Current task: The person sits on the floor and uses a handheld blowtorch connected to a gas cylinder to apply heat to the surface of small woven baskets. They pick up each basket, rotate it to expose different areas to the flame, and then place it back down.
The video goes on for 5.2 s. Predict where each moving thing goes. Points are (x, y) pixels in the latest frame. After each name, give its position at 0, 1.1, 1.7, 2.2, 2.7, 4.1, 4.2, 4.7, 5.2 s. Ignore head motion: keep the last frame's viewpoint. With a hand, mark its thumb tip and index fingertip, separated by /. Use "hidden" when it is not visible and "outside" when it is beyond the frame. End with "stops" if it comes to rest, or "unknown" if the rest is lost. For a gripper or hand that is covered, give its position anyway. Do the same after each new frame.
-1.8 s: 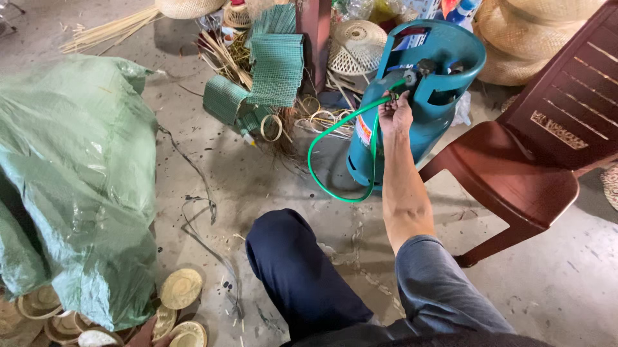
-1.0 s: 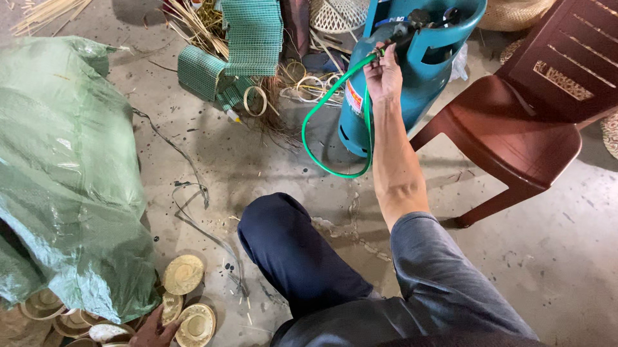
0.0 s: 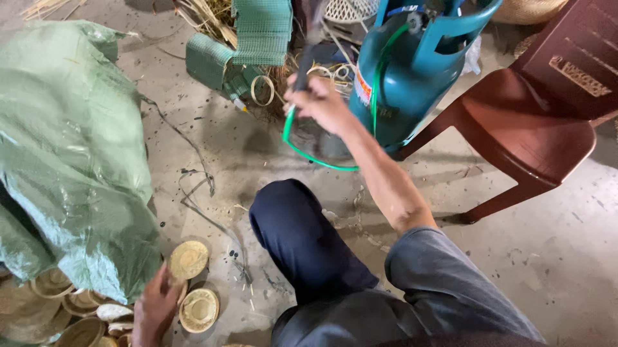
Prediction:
handheld blowtorch: (309, 53) (125, 234) (127, 237) (129, 237) (124, 208) (113, 290) (116, 294) (117, 278) (119, 260)
green gas hose: (333, 166) (329, 154) (334, 151) (335, 147) (328, 164) (357, 167) (357, 166) (364, 170) (364, 164)
left hand: (182, 279)/(165, 264) (186, 241)/(185, 241) (184, 244)/(182, 245) (189, 244)/(190, 244) (209, 240)/(193, 228) (187, 280)/(186, 272) (186, 283)/(185, 277) (193, 271)/(194, 272) (185, 276)/(190, 278)
right hand: (296, 96)/(293, 82) outside outside outside (313, 73)/(320, 95) unknown

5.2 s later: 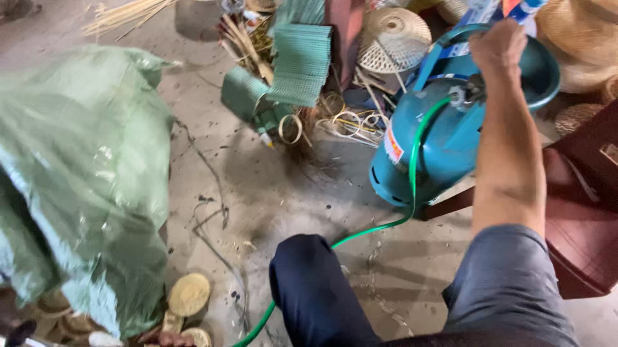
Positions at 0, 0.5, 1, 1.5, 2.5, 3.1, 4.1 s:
handheld blowtorch: (90, 320) (93, 304) (56, 346) (98, 297) (164, 261) (165, 265) (149, 260)
green gas hose: (372, 229) (357, 277) (327, 290) (344, 303) (266, 345) (268, 340) (259, 326)
red lighter: hidden (174, 259) (137, 314) hidden hidden hidden (139, 342)
left hand: (161, 331)/(167, 332) (152, 304)/(150, 280) (136, 323)/(123, 293) (175, 299)/(181, 299) (229, 287)/(228, 295) (224, 287)/(229, 293) (190, 329)/(147, 326)
right hand: (475, 32)/(487, 35) (186, 274)/(164, 256) (178, 333)/(156, 327) outside/(180, 323) (188, 279)/(213, 273) (199, 278)/(215, 270) (204, 300)/(206, 304)

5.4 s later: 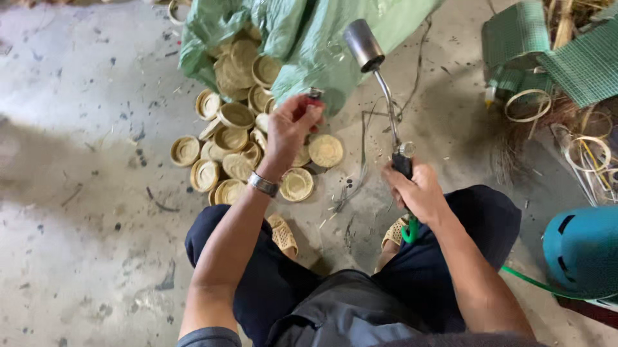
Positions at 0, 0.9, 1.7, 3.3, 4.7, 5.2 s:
handheld blowtorch: (391, 111) (378, 143) (368, 147) (480, 126) (509, 117) (503, 123)
green gas hose: (521, 276) (544, 291) (538, 296) (549, 297) (587, 282) (576, 286)
red lighter: (314, 98) (318, 90) (311, 95) (468, 168) hidden hidden
left hand: (317, 109)/(315, 95) (309, 81)/(326, 84) (304, 81)/(315, 96) (446, 155)/(461, 164) (483, 159)/(486, 144) (481, 163)/(482, 154)
right hand: (385, 169)/(386, 174) (384, 195)/(380, 197) (378, 201)/(377, 206) (468, 177)/(466, 169) unknown

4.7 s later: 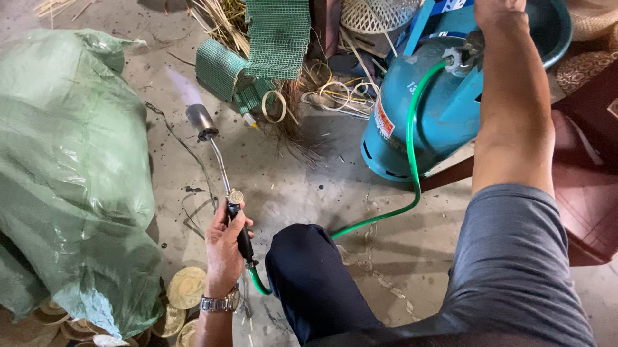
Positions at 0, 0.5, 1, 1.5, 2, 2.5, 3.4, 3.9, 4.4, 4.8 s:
handheld blowtorch: (221, 169) (225, 175) (196, 196) (171, 216) (180, 216) (202, 196) (199, 194) (201, 200) (194, 201) (194, 203)
green gas hose: (381, 217) (379, 228) (353, 283) (379, 314) (366, 302) (397, 259) (389, 271) (387, 288) stops
left hand: (240, 216)/(236, 196) (244, 218)/(242, 204) (234, 245)/(221, 223) (203, 273)/(162, 251) (219, 267)/(190, 244) (333, 271)/(321, 219) (247, 246)/(223, 229) (241, 249)/(220, 231) stops

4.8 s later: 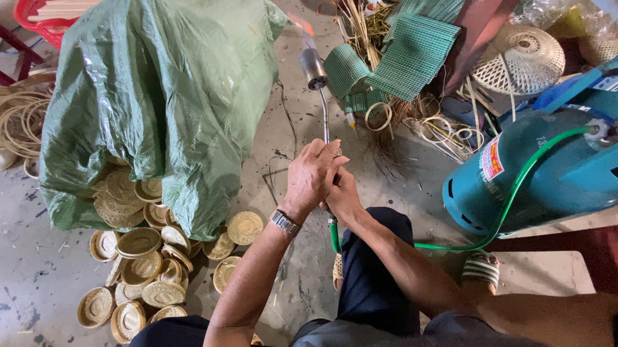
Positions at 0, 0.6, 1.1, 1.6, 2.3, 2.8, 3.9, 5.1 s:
handheld blowtorch: (325, 118) (325, 118) (325, 118) (322, 119) (321, 120) (321, 122) (238, 175) (240, 253)
green gas hose: (452, 248) (448, 251) (449, 251) (449, 250) (451, 250) (460, 252) (310, 251) (324, 276)
left hand: (344, 161)/(336, 142) (346, 162)/(336, 141) (344, 161)/(334, 141) (342, 161)/(332, 141) (342, 162)/(331, 139) (304, 188)/(290, 163) (174, 261)/(180, 262) (217, 293)/(213, 295)
right hand: (317, 175)/(321, 178) (317, 178)/(319, 179) (319, 177)/(320, 178) (317, 178)/(319, 177) (316, 178)/(319, 179) (320, 178)/(319, 175) (255, 208)/(260, 195) (267, 258)/(276, 255)

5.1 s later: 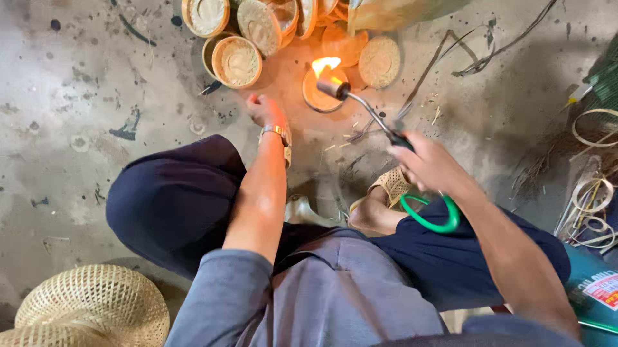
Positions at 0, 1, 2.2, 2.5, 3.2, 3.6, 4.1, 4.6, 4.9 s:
handheld blowtorch: (372, 113) (349, 89) (388, 97) (352, 103) (307, 98) (297, 97) (330, 92) (358, 74) (371, 60)
green gas hose: (435, 226) (417, 188) (449, 212) (437, 205) (400, 193) (396, 195) (402, 194) (431, 204) (431, 203)
small round woven basket: (323, 91) (323, 91) (298, 81) (297, 84) (283, 86) (283, 86) (283, 86) (283, 81) (250, 82)
left hand: (263, 94)/(257, 91) (244, 74)/(238, 69) (315, 104)/(316, 98) (294, 96)/(293, 91) (267, 106)/(269, 106) (252, 111)/(248, 109) (265, 94)/(265, 92) (289, 95)/(284, 97) (262, 98)/(255, 101)
right hand: (396, 150)/(400, 154) (363, 116)/(375, 116) (401, 128)/(410, 139) (375, 129)/(380, 139) (331, 120)/(339, 120) (319, 121)/(327, 113) (345, 121)/(356, 117) (386, 121)/(389, 129) (392, 112)/(392, 117)

